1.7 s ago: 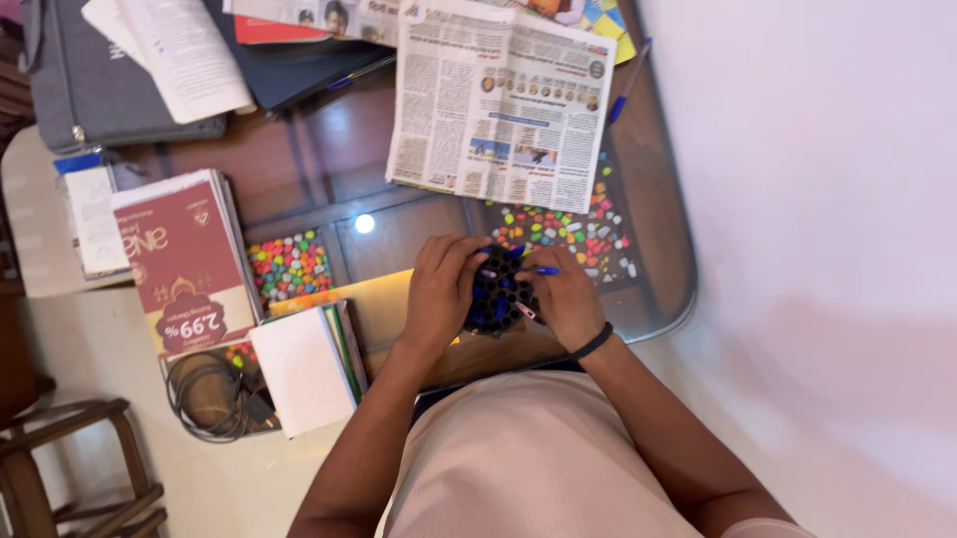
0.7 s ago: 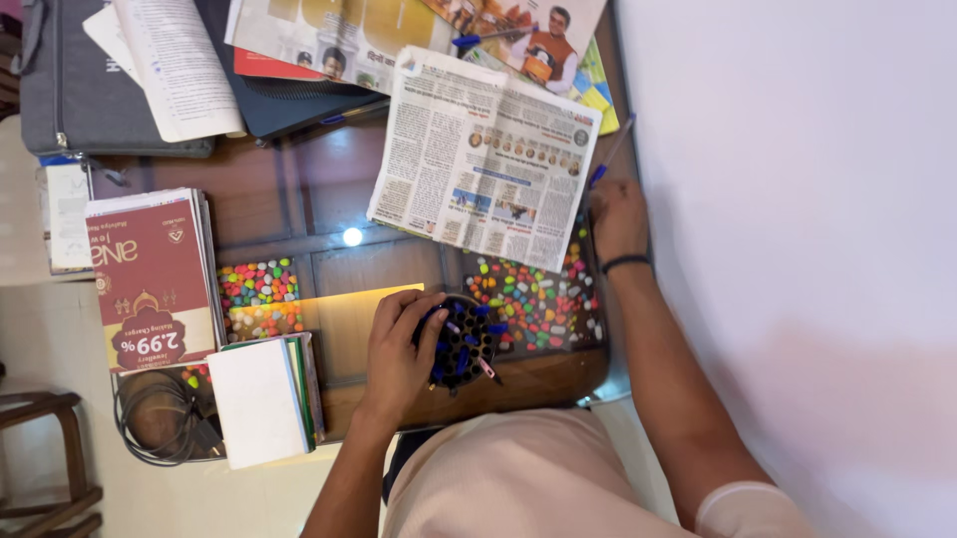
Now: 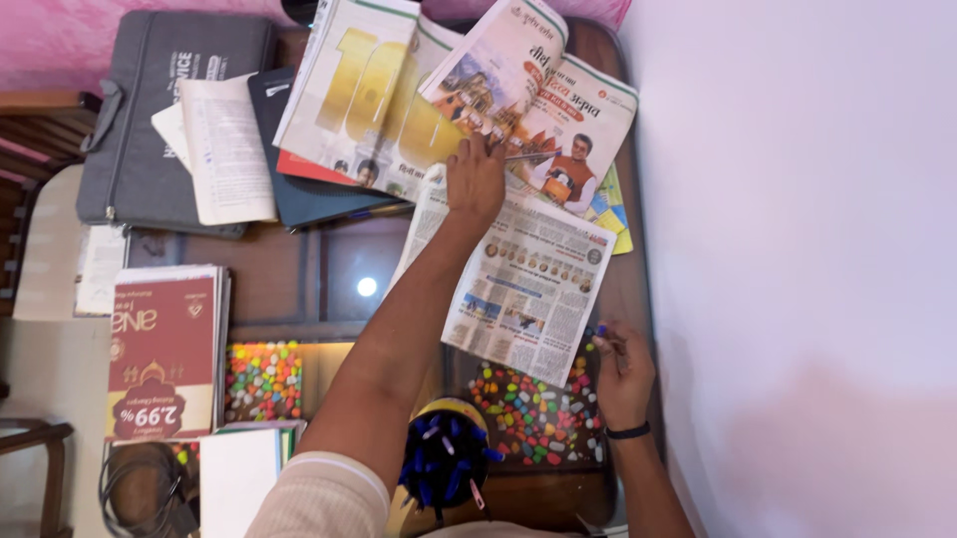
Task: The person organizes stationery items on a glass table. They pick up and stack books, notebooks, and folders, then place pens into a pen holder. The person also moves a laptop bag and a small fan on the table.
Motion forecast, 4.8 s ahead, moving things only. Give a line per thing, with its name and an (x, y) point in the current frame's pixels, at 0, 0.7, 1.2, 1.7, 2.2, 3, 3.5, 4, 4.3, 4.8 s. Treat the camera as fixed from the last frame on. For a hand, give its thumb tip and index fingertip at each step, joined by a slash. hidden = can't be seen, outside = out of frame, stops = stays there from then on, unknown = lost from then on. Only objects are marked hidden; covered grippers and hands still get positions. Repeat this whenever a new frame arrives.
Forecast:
yellow pen holder with black honeycomb top: (446, 445) (446, 445) (446, 445) (446, 445) (540, 476) (623, 481) stops
blue capped pen: (604, 335) (567, 429) outside hidden hidden hidden hidden hidden hidden hidden
blue capped pen: (516, 157) (423, 375) (370, 532) hidden hidden hidden hidden hidden hidden hidden
newspaper with dense text and a row of portraits: (516, 281) (516, 281) (516, 281) (516, 281) (516, 281) (516, 281) (494, 292) (498, 306) (489, 364) (299, 403)
left hand: (498, 162)/(497, 154) (415, 366)/(406, 344) (408, 487)/(411, 465) (392, 469)/(389, 440) (492, 459)/(512, 449) (499, 375)/(497, 345) (490, 389)/(477, 342) (473, 400)/(465, 359) (428, 423)/(406, 377) (238, 480)/(230, 445)
right hand: (602, 340)/(605, 326) (585, 415)/(629, 385) (495, 503)/(512, 485) (468, 497)/(469, 481) outside/(601, 499) (504, 434)/(515, 404) (500, 403)/(513, 376) (550, 364)/(558, 347) (507, 434)/(503, 396) (329, 456)/(337, 423)

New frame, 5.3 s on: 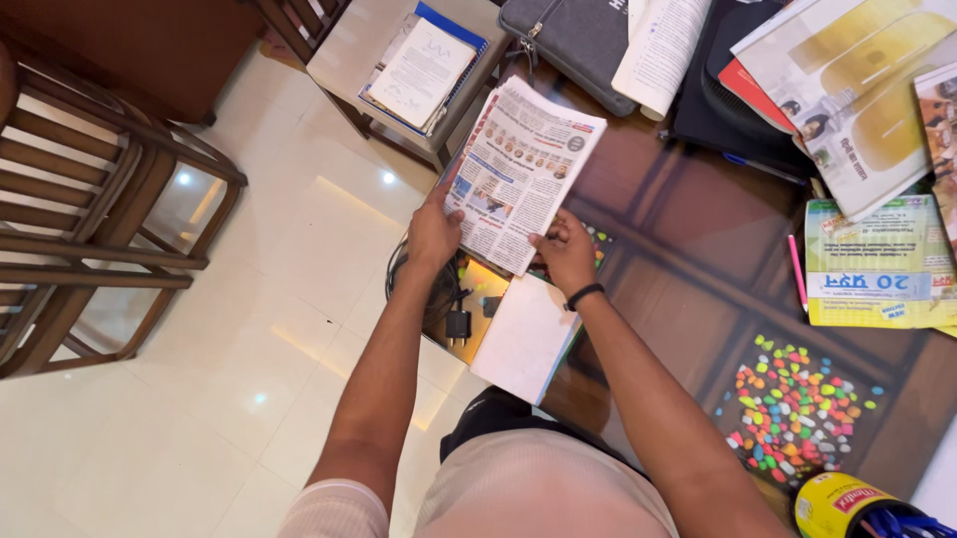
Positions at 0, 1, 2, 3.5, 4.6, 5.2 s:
newspaper with a man in an orange vest: (941, 142) (941, 142) outside (520, 187) (535, 179) (535, 179)
newspaper with a large golden 100: (852, 93) (852, 93) (852, 93) (852, 93) (919, 75) (753, 187)
left hand: (458, 215)/(447, 184) (797, 258)/(800, 234) outside (456, 228)/(463, 215) (858, 131)/(870, 107) (619, 213)/(619, 192)
right hand: (531, 235)/(542, 208) (850, 249)/(857, 245) outside (538, 241)/(545, 239) (848, 234)/(860, 220) (719, 254)/(725, 236)

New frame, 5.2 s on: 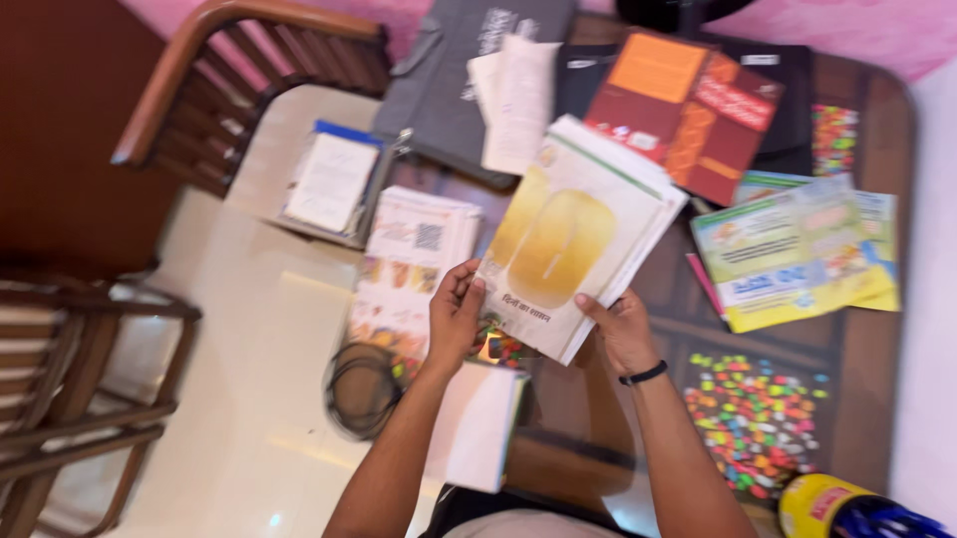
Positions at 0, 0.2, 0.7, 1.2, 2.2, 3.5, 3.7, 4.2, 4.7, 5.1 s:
newspaper with a large golden 100: (576, 239) (465, 266) (415, 283) (412, 275) (399, 283) stops
yellow-green question booklets: (792, 251) (792, 251) (792, 251) (792, 251) (823, 278) (885, 299) (927, 339) (697, 421) (571, 471) (596, 451)
left hand: (481, 280)/(481, 259) (390, 303)/(387, 285) (357, 311)/(346, 292) (380, 286)/(364, 256) (785, 263)/(798, 229) (910, 279)/outside outside (687, 439)/(678, 368) (554, 475)/(557, 449) (584, 477)/(585, 434)
right hand: (580, 297)/(586, 277) (479, 309)/(486, 292) (451, 310)/(477, 291) (426, 322)/(451, 287) (793, 305)/(829, 289) outside outside (729, 449)/(747, 422) (584, 489)/(603, 475) (613, 488)/(633, 465)

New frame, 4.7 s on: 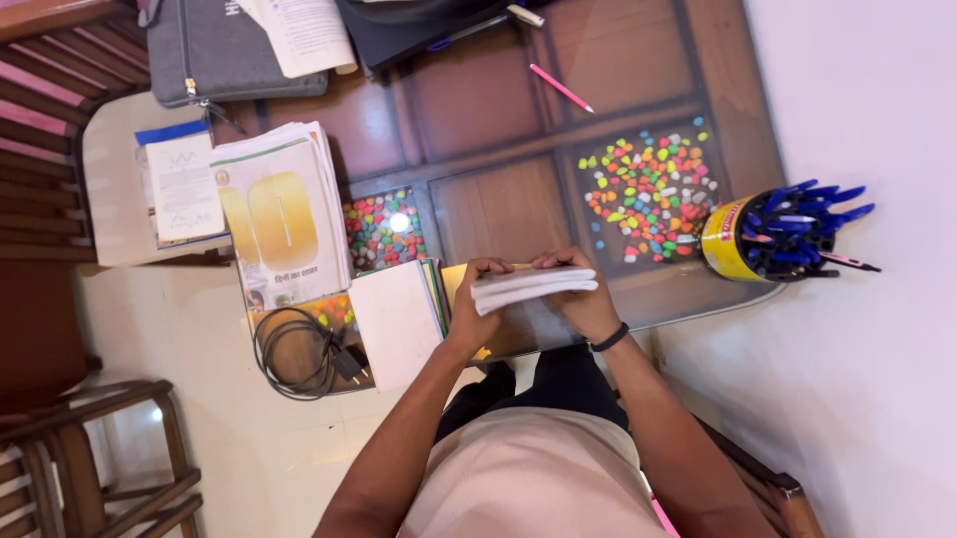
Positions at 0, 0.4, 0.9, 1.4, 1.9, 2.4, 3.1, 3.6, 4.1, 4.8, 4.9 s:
yellow-green question booklets: (534, 287) (552, 257) (729, 131) (719, 148) (740, 143) stops
pink pencil: (561, 88) (561, 88) (561, 88) (561, 88) (552, 128) (462, 83) (451, 104) (513, 167) (585, 242) (832, 261) (839, 261)
blue capped pen: (464, 33) (464, 33) (464, 33) (464, 33) (464, 33) (464, 33) (467, 83) (493, 161) (610, 230) (862, 242) (864, 249)
white pen: (525, 15) (525, 15) (525, 15) (525, 15) (525, 15) (535, 23) (514, 32) (558, 144) (685, 225) outside outside
left hand: (513, 293)/(500, 269) (532, 275)/(516, 241) (693, 167)/(681, 151) (707, 173)/(689, 147) (577, 137)/(578, 127) (490, 77)/(493, 37) (484, 84)/(487, 72) (510, 161)/(514, 147) (613, 219)/(618, 199) (872, 268)/(887, 251) (868, 269)/(888, 253)
right hand: (539, 285)/(546, 263) (556, 265)/(565, 239) (775, 141)/(787, 100) (760, 154)/(754, 149) (646, 92)/(650, 68) (537, 67)/(536, 47) (521, 48)/(528, 43) (569, 178)/(579, 164) (713, 226)/(719, 208) outside outside

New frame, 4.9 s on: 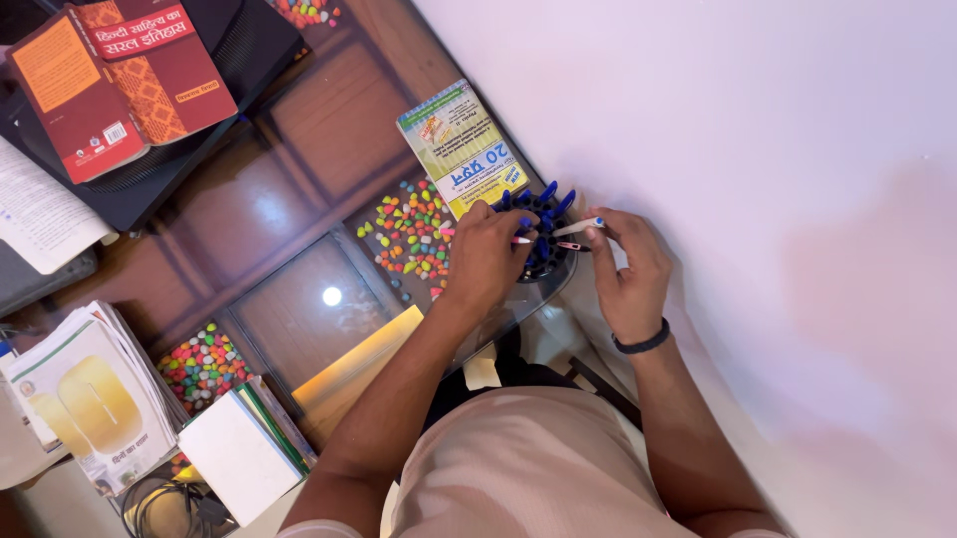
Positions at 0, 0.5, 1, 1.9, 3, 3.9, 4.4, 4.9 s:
pink pencil: (519, 241) (524, 241) (477, 214) (523, 203) (536, 206) hidden hidden hidden
red and orange Hindi book: (123, 87) (123, 87) (123, 87) (123, 87) (123, 87) (123, 87) (176, 92) (210, 122)
left hand: (528, 242)/(533, 223) (531, 246)/(533, 228) (506, 209)/(514, 192) (544, 202)/(554, 179) (547, 203)/(563, 186) (486, 244)/(483, 192) (208, 149)/(173, 130) (196, 162)/(183, 154)
right hand: (595, 227)/(596, 210) (593, 233)/(594, 217) (574, 253)/(581, 233) (570, 260)/(572, 245) (551, 251)/(555, 236) (478, 243)/(478, 226) (312, 211)/(310, 184) (312, 188)/(322, 175)

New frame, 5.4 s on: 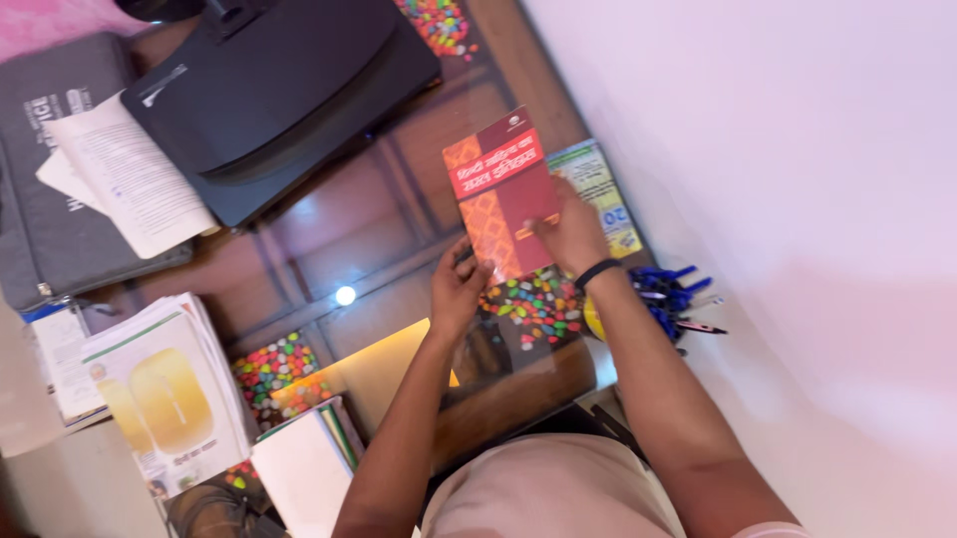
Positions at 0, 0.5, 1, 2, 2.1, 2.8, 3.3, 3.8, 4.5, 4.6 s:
red and orange Hindi book: (505, 197) (599, 193) (592, 195) hidden hidden hidden hidden (93, 157) stops
white printed booklet: (127, 176) (127, 176) (127, 176) (127, 176) (127, 176) (127, 176) (127, 176) (127, 176) outside (43, 237)
left hand: (487, 264)/(473, 240) (570, 248)/(549, 223) (567, 257)/(559, 226) outside outside outside/(85, 531) outside/(15, 419) (35, 212)/(24, 188) outside outside
right hand: (529, 222)/(541, 184) (613, 208)/(621, 180) (604, 211)/(617, 180) (287, 530)/(279, 515) (269, 534)/(261, 521) (98, 436)/(95, 423) (3, 418)/(8, 402) (38, 237)/(30, 205) (18, 282)/outside (13, 280)/(18, 268)

